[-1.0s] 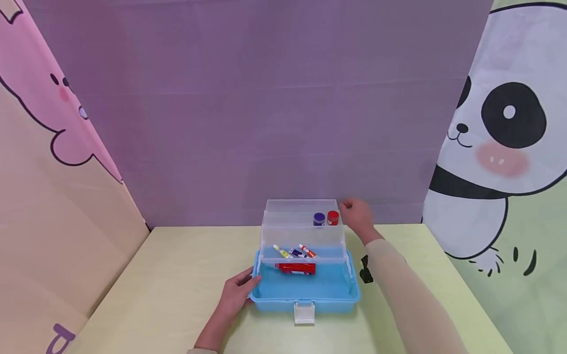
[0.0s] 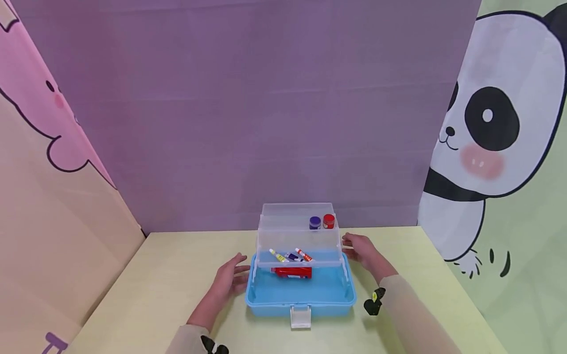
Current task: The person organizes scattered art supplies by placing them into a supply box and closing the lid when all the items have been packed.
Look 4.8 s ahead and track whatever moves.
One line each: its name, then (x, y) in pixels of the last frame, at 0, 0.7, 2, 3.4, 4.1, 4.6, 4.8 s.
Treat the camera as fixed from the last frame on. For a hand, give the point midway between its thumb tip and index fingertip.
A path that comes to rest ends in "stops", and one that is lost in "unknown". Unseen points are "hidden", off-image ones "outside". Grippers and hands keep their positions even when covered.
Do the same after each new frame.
blue supply box with clear lid: (300, 270) (300, 270) (300, 267) (301, 254) (300, 254) (301, 257) (301, 260)
left hand: (238, 253) (237, 235) (247, 224) (245, 209) (241, 217) (245, 223) (248, 224)
right hand: (336, 235) (333, 233) (330, 223) (332, 211) (335, 217) (335, 223) (334, 227)

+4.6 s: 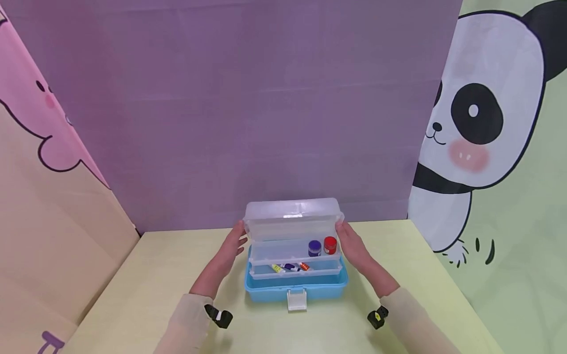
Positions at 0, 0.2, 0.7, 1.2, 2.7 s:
blue supply box with clear lid: (295, 253) (295, 256) (295, 258) (296, 261) (295, 264)
left hand: (239, 221) (241, 221) (246, 224) (248, 234) (249, 258)
right hand: (328, 219) (327, 223) (324, 228) (327, 230) (320, 262)

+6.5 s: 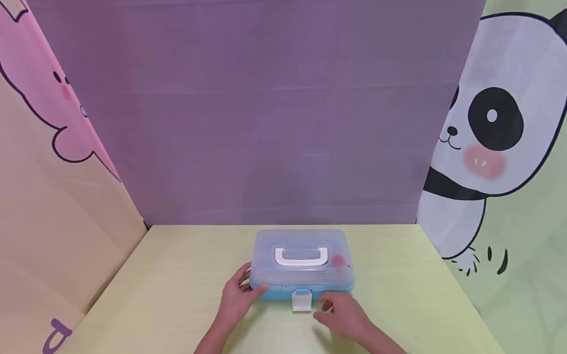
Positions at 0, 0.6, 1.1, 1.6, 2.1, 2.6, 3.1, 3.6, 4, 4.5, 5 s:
right hand: (306, 306) (300, 309) (298, 298) (298, 291) (299, 283) (299, 288) stops

